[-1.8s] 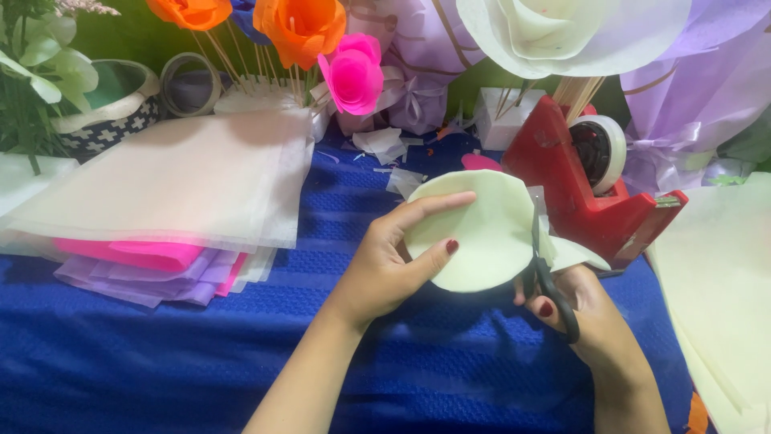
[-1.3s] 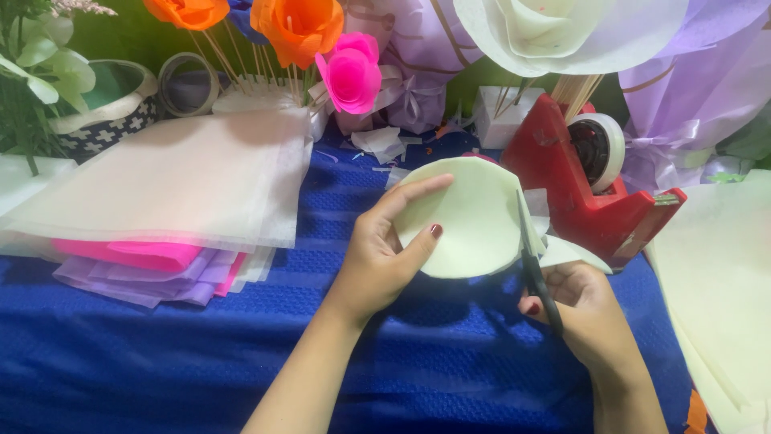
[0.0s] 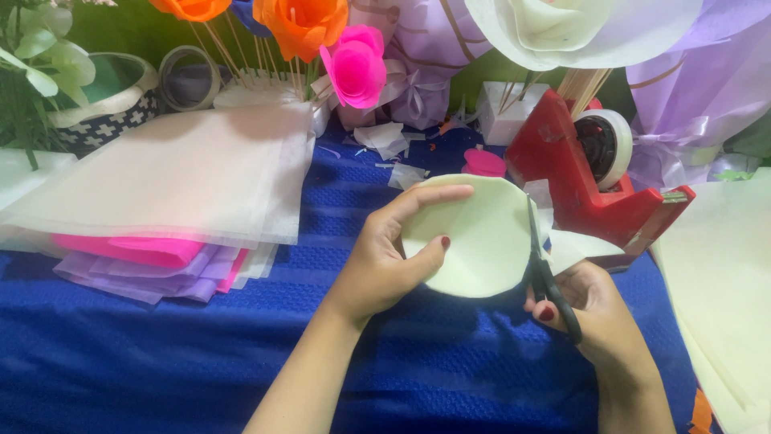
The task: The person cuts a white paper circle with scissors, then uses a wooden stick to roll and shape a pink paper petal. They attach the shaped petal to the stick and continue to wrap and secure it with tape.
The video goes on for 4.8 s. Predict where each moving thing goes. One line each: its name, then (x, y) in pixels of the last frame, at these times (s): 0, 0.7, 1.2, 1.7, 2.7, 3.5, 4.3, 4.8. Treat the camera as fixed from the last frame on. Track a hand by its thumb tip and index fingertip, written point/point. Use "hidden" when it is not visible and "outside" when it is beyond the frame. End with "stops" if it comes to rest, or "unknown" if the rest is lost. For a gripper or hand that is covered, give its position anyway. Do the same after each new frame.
white paper circle: (470, 235) (460, 227) (470, 245) (460, 223) (441, 200) (433, 203) (424, 153) (425, 161)
black-handled scissors: (540, 265) (541, 256) (551, 258) (539, 251) (549, 217) (477, 170) (478, 159) (482, 160)
white paper offcut: hidden hidden hidden hidden (580, 204) (510, 202) (518, 136) (518, 136)
left hand: (440, 243)/(469, 196) (440, 235)/(466, 184) (449, 247)/(481, 201) (436, 226)/(456, 177) (418, 211)/(434, 160) (396, 200)/(390, 163) (394, 138)/(399, 117) (400, 143)/(404, 126)
right hand: (537, 304)/(529, 297) (534, 290)/(541, 304) (556, 294)/(546, 299) (542, 282)/(536, 274) (533, 242)/(550, 258) (489, 192)/(495, 189) (483, 191)/(482, 186) (489, 189)/(485, 186)

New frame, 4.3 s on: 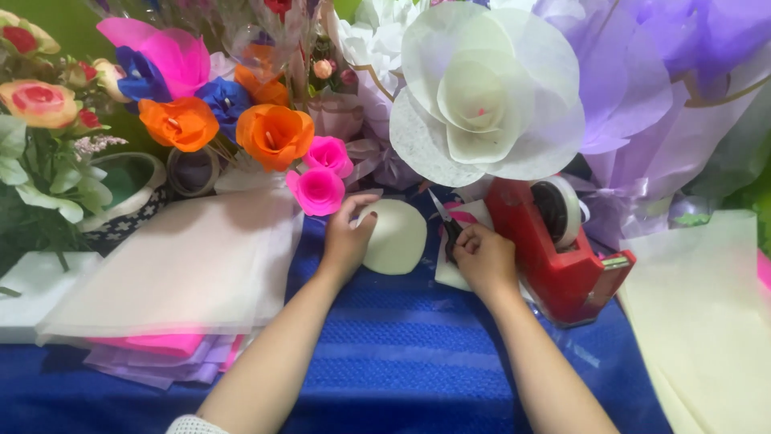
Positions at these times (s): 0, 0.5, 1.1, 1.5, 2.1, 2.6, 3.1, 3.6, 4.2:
white paper circle: (393, 236) (395, 243) (392, 253) stops
wooden stick: hidden hidden hidden hidden hidden hidden hidden (662, 149) (454, 198)
left hand: (372, 212)/(376, 192) (378, 216)/(381, 200) (378, 215)/(378, 210) (380, 220)/(381, 215) (381, 221)/(381, 215) (381, 224)/(381, 218) (376, 219)/(378, 219) (379, 223)/(378, 212) (420, 261)/(432, 249)
right hand: (458, 251)/(457, 247) (463, 249)/(459, 247) (463, 244)/(453, 239) (468, 213)/(466, 209) (505, 134)/(517, 137) (546, 135)/(552, 138) (557, 123)/(578, 109) (701, 176)/(673, 196) (449, 202)/(445, 205)

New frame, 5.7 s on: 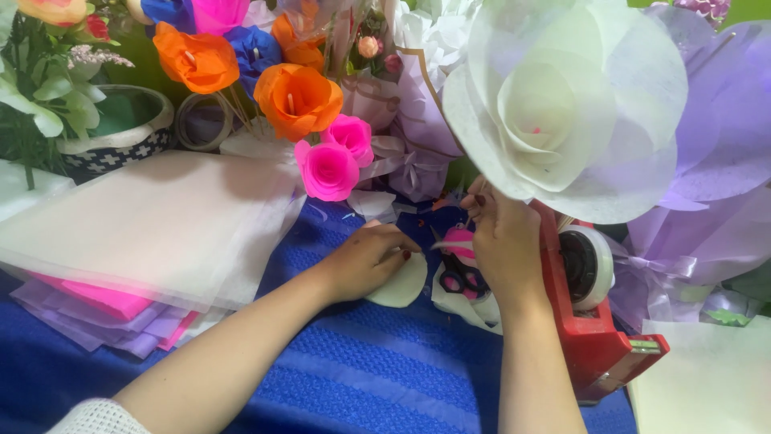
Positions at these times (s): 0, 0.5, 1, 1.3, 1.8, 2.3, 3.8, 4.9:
wooden stick: (482, 195) hidden hidden hidden (447, 207) (472, 215) (453, 201) (459, 199)
pink paper petal: (460, 241) (460, 241) (443, 222) (415, 218) (379, 194) stops
left hand: (406, 250)/(419, 252) (455, 244)/(458, 237) (434, 219)/(442, 213) (406, 215)/(408, 203) (374, 197)/(363, 187) (378, 184)/(363, 175) (377, 212)/(390, 184) (388, 212)/(391, 185)
right hand: (488, 195)/(469, 195) (508, 204)/(482, 219) (507, 203)/(481, 214) (506, 200)/(481, 206) (441, 190)/(415, 198) (492, 191)/(456, 214) (449, 190)/(454, 197) (450, 192)/(456, 198)

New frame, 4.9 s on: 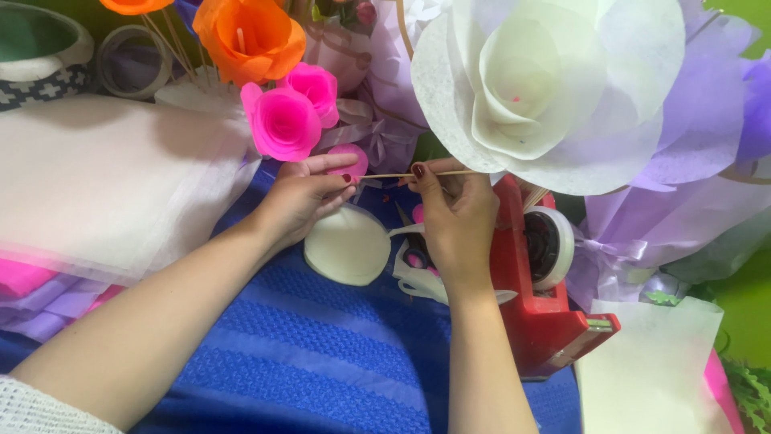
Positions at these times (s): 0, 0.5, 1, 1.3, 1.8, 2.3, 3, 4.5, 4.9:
wooden stick: (431, 174) (440, 183) (434, 188) (432, 191) (449, 184) (447, 185) (443, 185) (454, 172) (456, 172)
pink paper petal: (347, 163) (342, 159) (340, 161) (340, 161) (341, 147) (341, 144) (337, 146) (352, 134) (357, 128)
left hand: (352, 185)/(357, 156) (348, 183)/(352, 153) (349, 181)/(353, 153) (348, 182)/(353, 152) (352, 171)/(351, 141) (348, 162)/(347, 134) (348, 166)/(342, 138) (362, 158)/(356, 126) (352, 154)/(352, 119)
right hand: (423, 164)/(427, 172) (402, 171)/(410, 177) (399, 179)/(409, 182) (397, 185)/(406, 185) (415, 171)/(417, 178) (410, 170)/(412, 178) (404, 170)/(409, 181) (448, 156)/(446, 167) (454, 156)/(453, 166)

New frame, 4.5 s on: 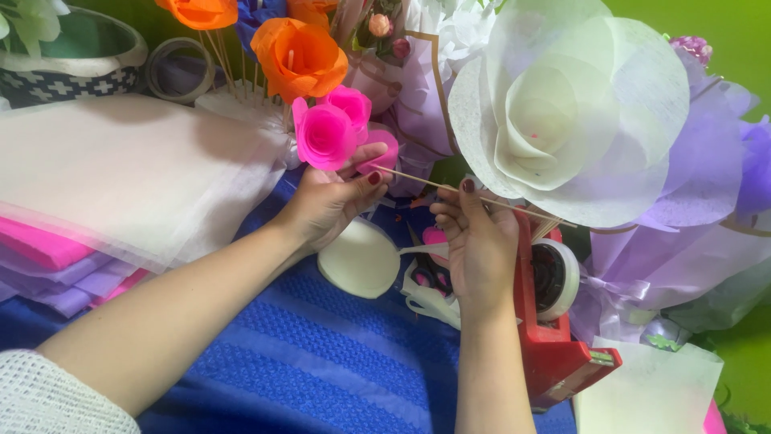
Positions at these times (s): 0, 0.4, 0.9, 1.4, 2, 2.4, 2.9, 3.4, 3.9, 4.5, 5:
pink paper petal: (379, 152) (386, 146) (388, 151) (387, 157) (390, 173) (387, 175) (387, 184) (389, 173) (381, 167) (390, 182) (398, 185)
left hand: (388, 174)/(383, 145) (379, 169)/(382, 138) (388, 177)/(392, 143) (388, 183)/(392, 147) (387, 188)/(396, 162) (377, 183)/(389, 163) (382, 178)/(374, 153) (390, 189)/(374, 154) (396, 189)/(380, 157) (400, 198)/(390, 163) (409, 206)/(406, 177)
right hand: (468, 180)/(464, 190) (474, 180)/(471, 190) (475, 181)/(471, 195) (468, 181)/(465, 189) (467, 186)/(471, 188) (460, 187)/(480, 187) (470, 187)/(487, 186) (473, 190)/(485, 191) (466, 193)/(479, 193) (474, 192)/(482, 191) (462, 189)/(471, 190)

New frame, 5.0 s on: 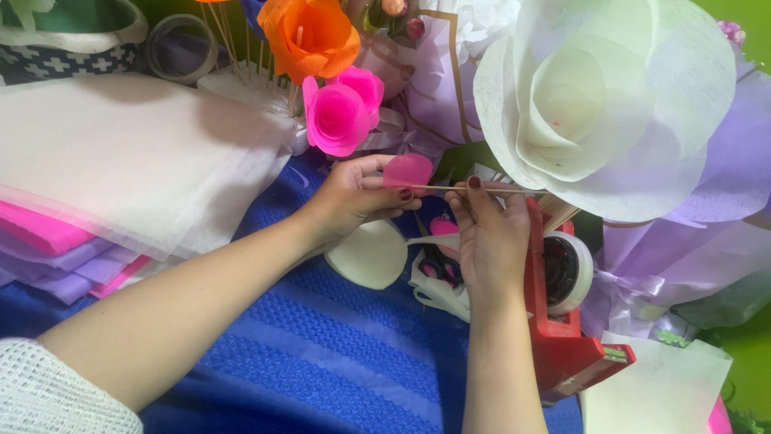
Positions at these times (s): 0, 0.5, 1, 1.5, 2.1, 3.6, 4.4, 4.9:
pink paper petal: (407, 172) (408, 164) (409, 162) (412, 161) (404, 156) (410, 173) (410, 182) (402, 176)
left hand: (419, 194)/(415, 165) (403, 177)/(402, 168) (405, 175)/(407, 168) (409, 177)/(411, 170) (408, 176)/(407, 159) (420, 197)/(426, 172) (426, 200)/(429, 179) (415, 187)/(418, 174)
right hand: (474, 178)/(482, 180) (485, 179)/(491, 180) (499, 185)/(499, 183) (496, 181)/(493, 182) (488, 175)/(489, 185) (482, 180)/(498, 183) (480, 182)/(495, 189) (468, 182)/(483, 174)

